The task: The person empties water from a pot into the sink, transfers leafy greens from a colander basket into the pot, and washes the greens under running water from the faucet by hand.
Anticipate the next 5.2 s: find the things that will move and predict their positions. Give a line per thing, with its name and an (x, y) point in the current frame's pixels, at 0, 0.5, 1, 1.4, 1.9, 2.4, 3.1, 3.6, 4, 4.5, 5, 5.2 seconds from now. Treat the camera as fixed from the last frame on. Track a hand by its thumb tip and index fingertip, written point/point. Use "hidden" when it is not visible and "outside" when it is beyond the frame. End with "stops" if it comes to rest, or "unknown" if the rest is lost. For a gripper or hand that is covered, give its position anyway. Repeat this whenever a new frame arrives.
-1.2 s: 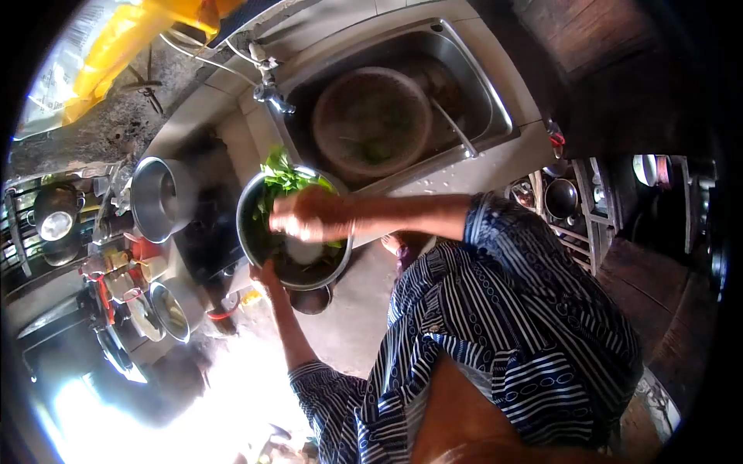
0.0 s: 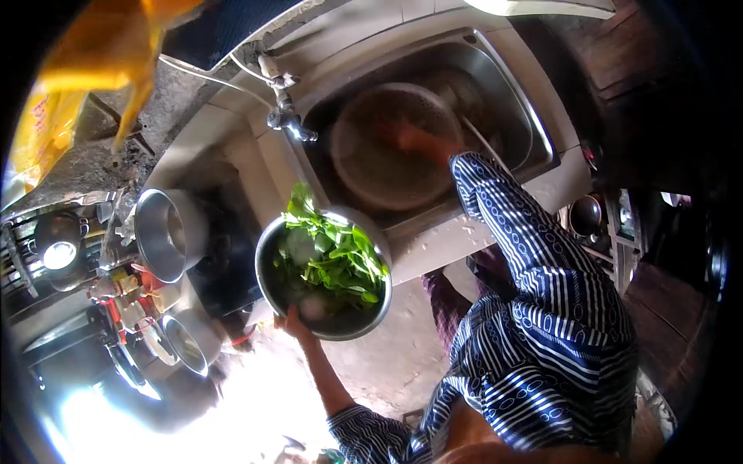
round metal pot: (324, 274) (322, 273) (331, 267) (378, 201) (374, 152) (370, 150) (392, 176) stops
pink plastic colander basket: (396, 146) (393, 148) (445, 115) (534, 69) (549, 60) (522, 81) (534, 107) (553, 113) (521, 133) (492, 141) (471, 148) (460, 140)
large pile of leafy greens: (331, 255) (328, 256) (334, 251) (386, 185) (378, 140) (370, 145) (403, 173) stops
small bunch of green leaves: hidden (422, 140) (475, 114) (558, 77) (571, 71) (549, 93) (556, 129) (572, 135) (547, 144) (509, 146) (479, 162) (461, 156)
left hand: (293, 306)/(279, 295) (296, 309)/(293, 299) (314, 321)/(310, 304) (343, 257)/(348, 254) (362, 194)/(364, 192) (358, 194)/(352, 192) (268, 137)/(279, 120) (286, 116)/(282, 100) (450, 203)/(457, 173) (450, 230)/(432, 193) (437, 235)/(420, 197) (431, 228)/(426, 197)
right hand: (391, 143)/(383, 137) (437, 116)/(441, 108) (501, 79)/(493, 80) (604, 80)/(595, 80) (615, 88)/(607, 76) (594, 101)/(588, 94) (600, 138)/(592, 136) (611, 150)/(604, 138) (580, 142)/(570, 131) (516, 99)/(527, 84) (481, 144)/(478, 123) (474, 158)/(468, 131)

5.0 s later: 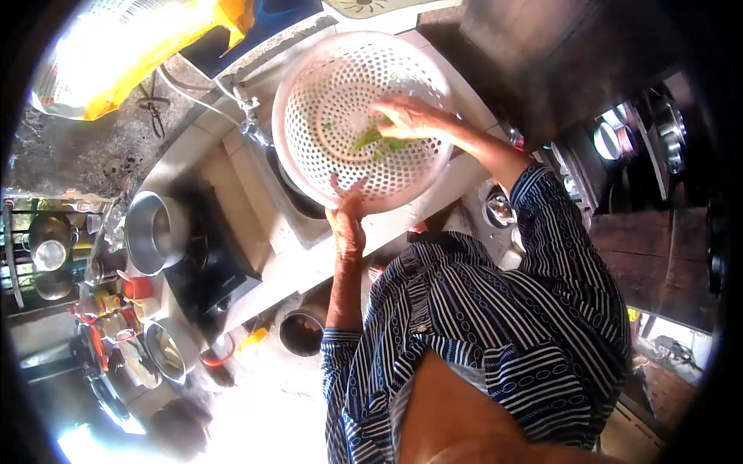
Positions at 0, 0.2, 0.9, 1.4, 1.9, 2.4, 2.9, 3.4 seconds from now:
pink plastic colander basket: (363, 123) (357, 121) (358, 115) (364, 114) (377, 116) (308, 219) (275, 274) (291, 268)
large pile of leafy greens: (317, 147) (317, 147) (317, 147) (317, 147) (317, 147) (317, 147) (317, 147) (298, 152)
small bunch of green leaves: (378, 137) (370, 140) (363, 138) (353, 106) (331, 110) (381, 110) (344, 133) hidden
left hand: (355, 195)/(343, 176) (350, 192)/(348, 175) (348, 186)/(349, 172) (355, 188)/(334, 170) (367, 188)/(346, 174) (317, 295)/(312, 278) (308, 325)/(301, 315) (322, 322)/(312, 311)
right hand: (385, 129)/(380, 114) (387, 145)/(377, 124) (373, 148)/(366, 128) (354, 118)/(354, 111) (336, 118)/(340, 113) (370, 113)/(365, 107) (349, 124)/(342, 126) (316, 192)/(304, 169)

